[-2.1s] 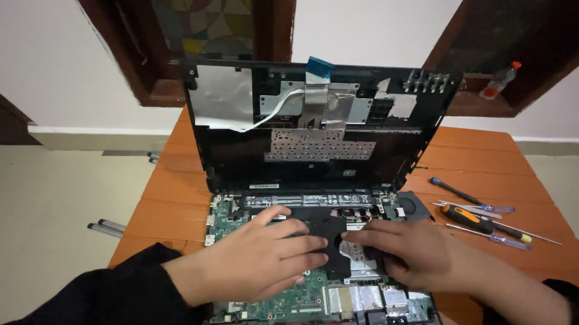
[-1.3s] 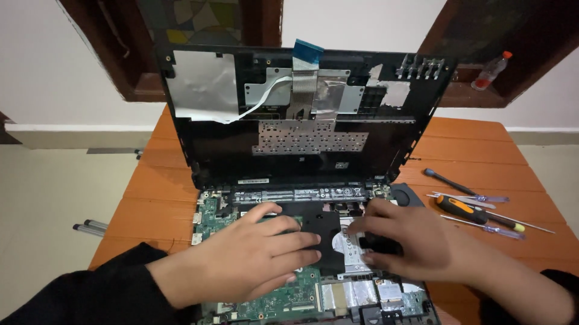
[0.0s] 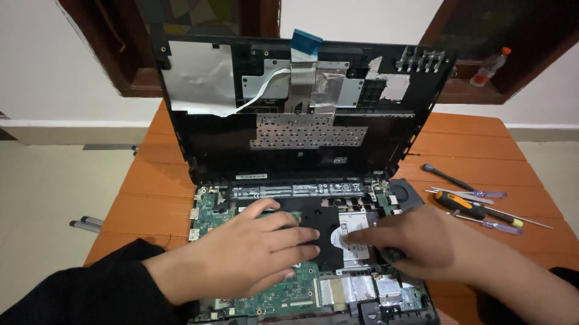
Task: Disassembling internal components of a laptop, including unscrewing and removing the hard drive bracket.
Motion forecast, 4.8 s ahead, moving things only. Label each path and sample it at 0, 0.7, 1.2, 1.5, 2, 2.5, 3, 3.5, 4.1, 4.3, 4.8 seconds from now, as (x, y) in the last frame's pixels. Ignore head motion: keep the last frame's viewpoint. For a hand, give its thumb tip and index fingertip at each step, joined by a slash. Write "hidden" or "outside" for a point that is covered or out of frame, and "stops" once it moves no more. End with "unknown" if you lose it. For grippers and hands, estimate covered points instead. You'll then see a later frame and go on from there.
black-handled screwdriver: (394, 254) (453, 206) (460, 202) (462, 199) (468, 201) (455, 206) (460, 203) (453, 206) (400, 249) (401, 243) (406, 240)
right hand: (401, 253)/(345, 238) (406, 258)/(356, 238) (408, 257)/(376, 235) (406, 235)/(386, 238) (410, 255)/(402, 241) (408, 251)/(366, 236) (408, 247)/(376, 230) (406, 247)/(371, 238) (416, 247)/(389, 246) (408, 245)/(390, 247) (396, 245)/(381, 244)

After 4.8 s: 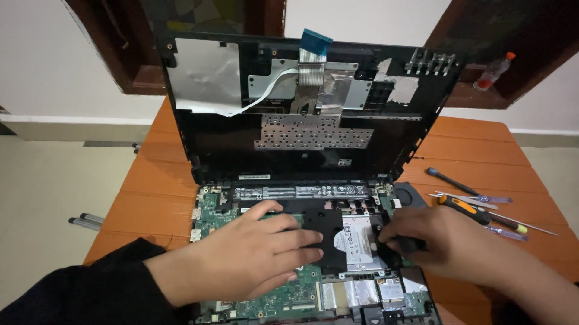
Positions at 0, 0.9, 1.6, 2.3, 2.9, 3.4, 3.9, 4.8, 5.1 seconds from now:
black-handled screwdriver: (409, 244) (461, 200) (393, 233) (389, 230) (458, 226) (461, 283) (405, 282) stops
right hand: (399, 248)/(384, 247) (408, 231)/(372, 226) (397, 233)/(366, 218) (395, 238)/(371, 218) (458, 247)/(444, 217) (460, 298)/(448, 277) (415, 312)/(401, 292) (413, 314)/(398, 293) (419, 315)/(399, 296)

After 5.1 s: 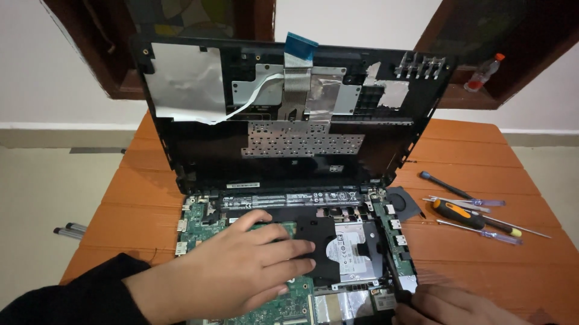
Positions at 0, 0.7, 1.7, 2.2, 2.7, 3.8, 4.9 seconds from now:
black-handled screwdriver: (402, 292) (387, 286) (373, 286) (359, 280) (348, 289) (348, 289) (368, 287)
right hand: (415, 324)/(395, 305) (387, 323)/(384, 302) outside/(374, 301) (374, 324)/(347, 287) (376, 281)/(353, 249) (391, 247)/(381, 254) outside/(353, 313)

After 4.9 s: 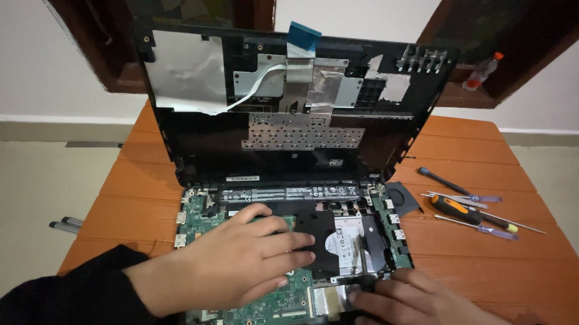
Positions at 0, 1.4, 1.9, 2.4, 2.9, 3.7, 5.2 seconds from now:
black-handled screwdriver: (367, 282) (431, 260) (455, 270) (433, 269) (423, 280) (413, 290) (415, 290)
right hand: (367, 323)/(352, 307) (429, 274)/(457, 245) (442, 275)/(488, 260) (425, 277)/(457, 271) (415, 285)/(410, 266) (413, 295)/(438, 299) (412, 297)/(438, 302)

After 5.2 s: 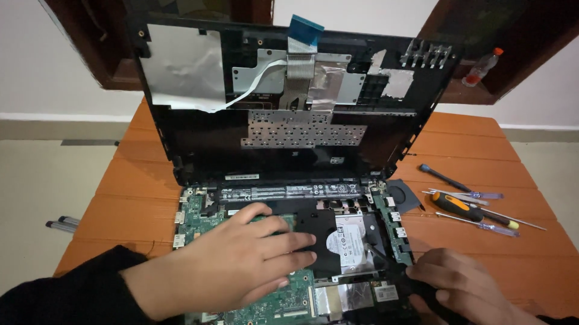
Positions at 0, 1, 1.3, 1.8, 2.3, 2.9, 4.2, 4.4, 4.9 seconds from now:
black-handled screwdriver: (418, 287) (393, 284) (402, 286) (388, 278) (389, 275) (395, 286) (475, 240) (477, 251) (464, 257)
left hand: (286, 284)/(313, 260) (287, 284)/(314, 260) (286, 285)/(313, 261) (288, 285)/(315, 261) (290, 283)/(313, 262) (321, 271)/(315, 257) (319, 276)/(328, 252) stops
right hand: (415, 294)/(442, 299) (403, 309)/(394, 282) (405, 309)/(401, 280) (395, 312)/(393, 284) (381, 311)/(390, 292) (385, 306)/(378, 295) (458, 251)/(466, 243) (455, 256)/(465, 247) (464, 267)/(459, 254)

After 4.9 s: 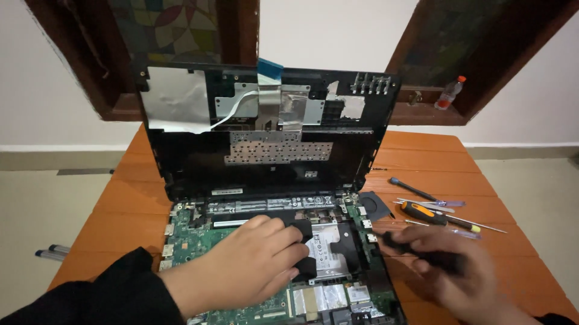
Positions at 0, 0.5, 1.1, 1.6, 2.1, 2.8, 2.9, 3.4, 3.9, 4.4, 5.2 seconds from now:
black-handled screwdriver: (421, 251) (389, 257) (407, 247) (407, 245) (404, 245) (410, 250) (406, 251) (406, 258) (404, 252) (404, 251) (405, 257)
left hand: (297, 276)/(303, 255) (323, 294)/(313, 267) (320, 259)/(315, 257) (318, 260)/(303, 265) (316, 257)/(306, 265) (325, 262)/(338, 249) (324, 263)/(329, 253) (324, 265)/(335, 259) (325, 263)/(309, 258) (325, 262)/(306, 260) (327, 265)/(341, 250)
right hand: (421, 260)/(416, 249) (403, 264)/(395, 255) (414, 252)/(408, 241) (413, 250)/(410, 239) (412, 250)/(408, 239) (415, 256)/(413, 244) (415, 259)/(410, 246) (416, 267)/(407, 252) (409, 261)/(405, 248) (409, 258)/(406, 248) (415, 266)/(408, 252)

